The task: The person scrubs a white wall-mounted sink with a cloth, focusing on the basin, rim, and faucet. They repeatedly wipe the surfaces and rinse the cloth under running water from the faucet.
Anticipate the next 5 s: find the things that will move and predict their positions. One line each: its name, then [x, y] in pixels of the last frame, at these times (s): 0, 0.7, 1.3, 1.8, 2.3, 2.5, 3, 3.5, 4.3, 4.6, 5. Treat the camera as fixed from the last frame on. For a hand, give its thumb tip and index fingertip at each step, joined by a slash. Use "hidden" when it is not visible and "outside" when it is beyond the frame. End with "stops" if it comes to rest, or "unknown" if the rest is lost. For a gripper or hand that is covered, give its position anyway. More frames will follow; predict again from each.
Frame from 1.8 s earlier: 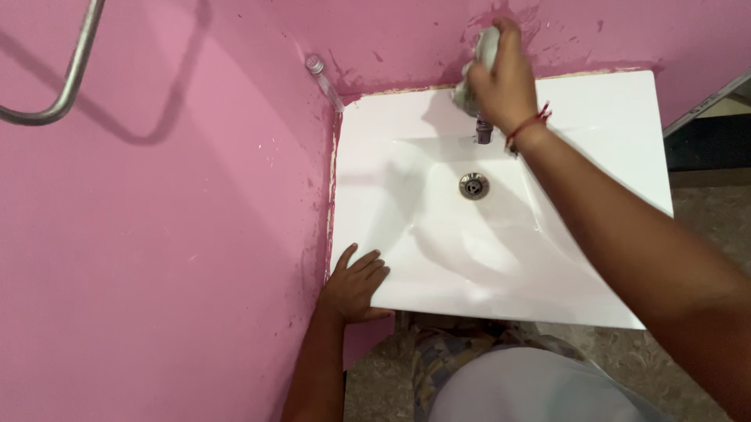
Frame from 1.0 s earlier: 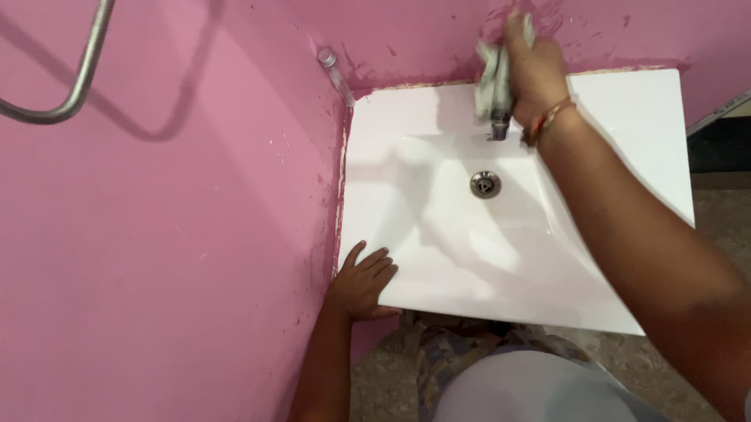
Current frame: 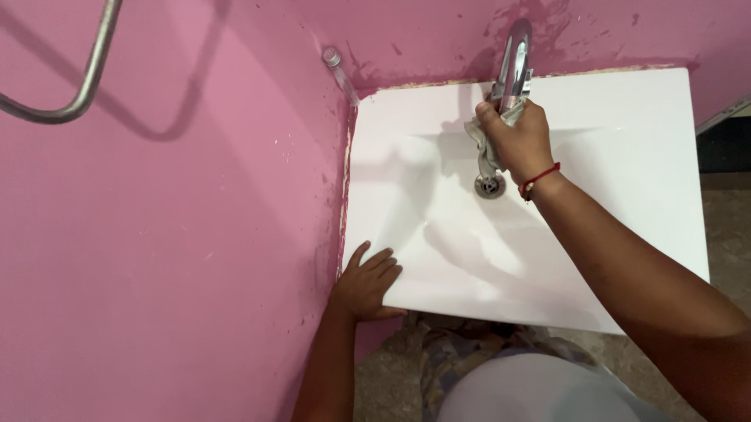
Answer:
grey-green cleaning cloth: [488, 132] [495, 130] [493, 108] [498, 124] [523, 103] [544, 93] [532, 79] [525, 115] [511, 114] [520, 64] [509, 108]
curved chrome faucet spout: [518, 53] [521, 59] [522, 53] [516, 48] [520, 62] [523, 46] [526, 38] [531, 46] stops
right hand: [481, 109]/[485, 111] [483, 109]/[495, 103] [492, 78]/[494, 84] [484, 93]/[487, 99] [543, 25]/[518, 72] [539, 34]/[522, 71] [519, 40]/[518, 55] [511, 97]/[522, 97] [505, 90]/[509, 94] outside/[506, 30] [506, 85]/[512, 85]

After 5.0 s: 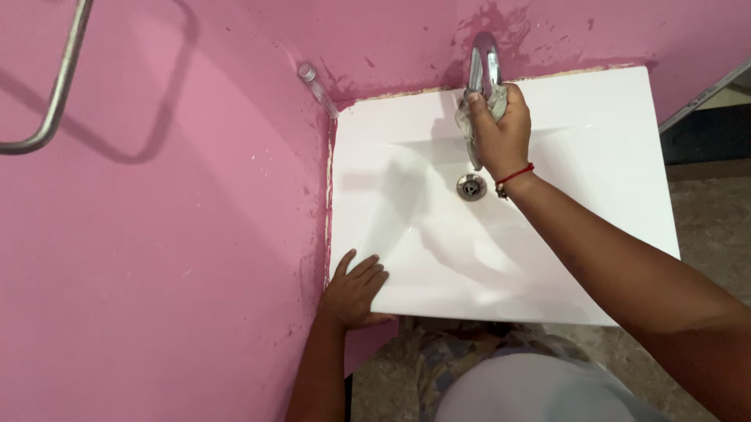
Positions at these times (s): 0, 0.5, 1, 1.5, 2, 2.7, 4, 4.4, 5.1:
grey-green cleaning cloth: [478, 115] [476, 95] [476, 120] [473, 124] [485, 64] [415, 95] [467, 36] [478, 70] [539, 92]
curved chrome faucet spout: [488, 56] [488, 57] [498, 55] [488, 62] [489, 56] [464, 39] [437, 51] [448, 44] [450, 41]
right hand: [473, 93]/[479, 94] [466, 48]/[466, 59] [466, 85]/[473, 98] [463, 100]/[467, 102] [486, 1]/[472, 38] [423, 58]/[422, 69] [453, 43]/[457, 27] [464, 84]/[484, 55] [559, 82]/[555, 71]

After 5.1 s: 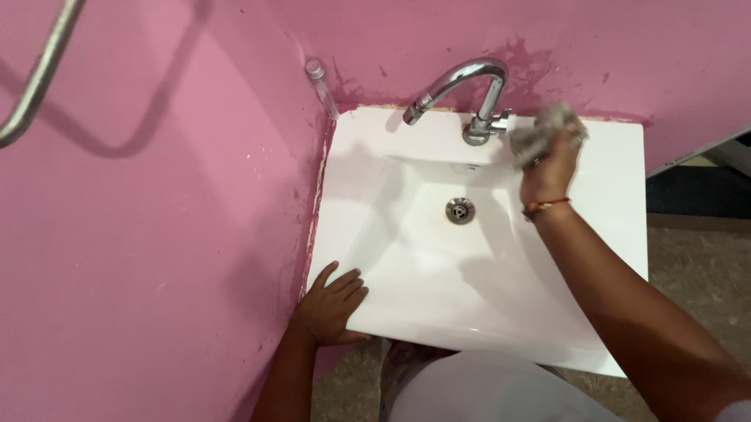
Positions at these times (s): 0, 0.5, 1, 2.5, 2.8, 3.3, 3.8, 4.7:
grey-green cleaning cloth: [543, 135] [460, 121] [460, 135] [480, 136] [475, 130] [478, 153] [418, 131] [389, 163]
left hand: [369, 339]/[361, 288] [370, 340]/[363, 288] [367, 339]/[361, 288] [369, 341]/[362, 289] [369, 339]/[363, 288] [369, 338]/[362, 286] [367, 339]/[363, 287] [378, 265]/[357, 214]
right hand: [565, 130]/[562, 117] [498, 103]/[484, 94] [488, 132]/[475, 124] [511, 122]/[499, 112] [506, 123]/[492, 113] [499, 150]/[492, 129] [390, 165]/[397, 122] [377, 197]/[381, 166]

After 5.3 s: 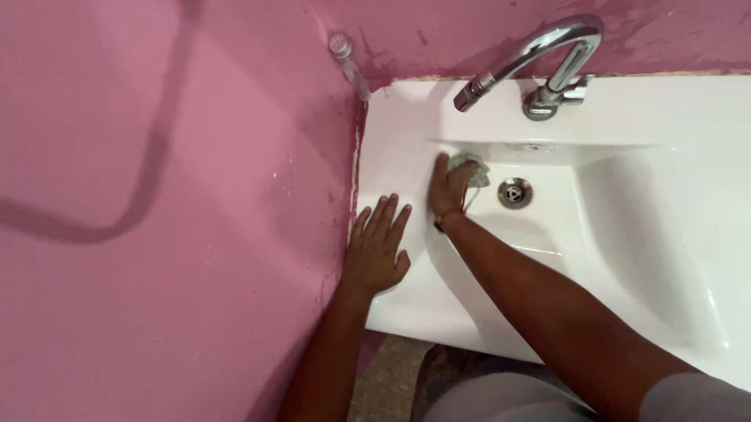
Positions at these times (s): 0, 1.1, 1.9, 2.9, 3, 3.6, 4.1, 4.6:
grey-green cleaning cloth: [469, 171] [470, 200] [432, 262] [523, 324] [588, 337] [407, 329] [600, 329] [598, 323]
left hand: [402, 251]/[406, 204] [408, 251]/[406, 208] [430, 331]/[414, 271] [432, 343]/[413, 287] [433, 344]/[414, 287] [432, 358]/[419, 285] [420, 314]/[411, 291] [414, 311]/[407, 293]
right hand: [447, 152]/[465, 158] [462, 235]/[459, 197] [427, 311]/[422, 268] [547, 379]/[517, 327] [612, 407]/[566, 345] [411, 347]/[390, 311] [596, 375]/[580, 313] [588, 375]/[593, 313]

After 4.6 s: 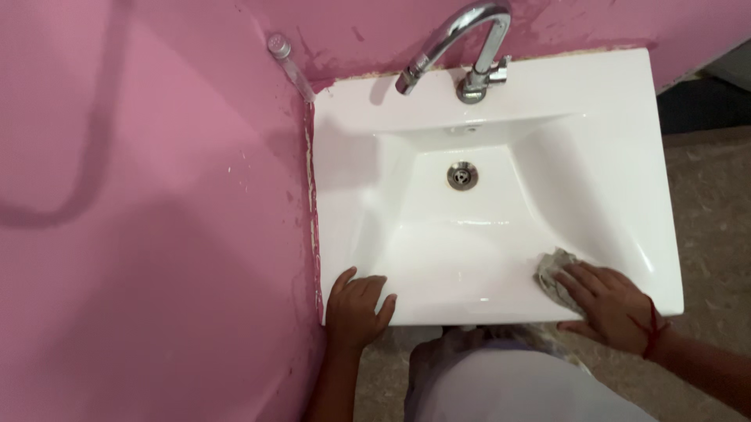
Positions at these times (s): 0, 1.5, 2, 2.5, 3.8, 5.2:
grey-green cleaning cloth: [560, 278] [406, 290] [537, 275] [437, 273] [420, 274] [544, 294]
left hand: [393, 296]/[384, 281] [389, 291]/[383, 280] [390, 290]/[381, 275] [400, 294]/[387, 260] [410, 306]/[392, 269] [406, 296]/[391, 272]
right hand: [559, 327]/[554, 270] [430, 335]/[407, 293] [530, 323]/[525, 265] [441, 320]/[435, 271] [423, 325]/[407, 279] [552, 323]/[528, 289]

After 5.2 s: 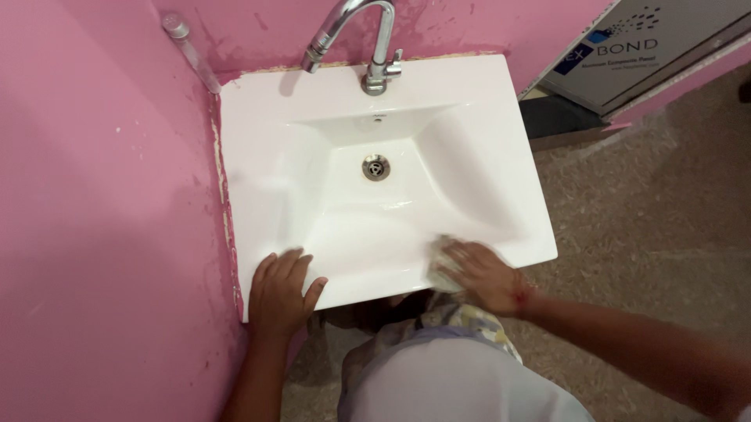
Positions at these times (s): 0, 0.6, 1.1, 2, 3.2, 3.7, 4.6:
grey-green cleaning cloth: [447, 264] [503, 188] [493, 71] [491, 122] [470, 88] [402, 97] [445, 146]
left hand: [323, 277]/[306, 256] [335, 300]/[314, 251] [320, 313]/[315, 259] [320, 316]/[317, 260] [316, 317]/[312, 261] [314, 319]/[312, 261] [320, 314]/[312, 261]
right hand: [455, 289]/[434, 261] [490, 209]/[490, 177] [480, 84]/[497, 57] [480, 148]/[481, 107] [438, 134]/[453, 78] [404, 125]/[395, 85] [442, 166]/[446, 152]

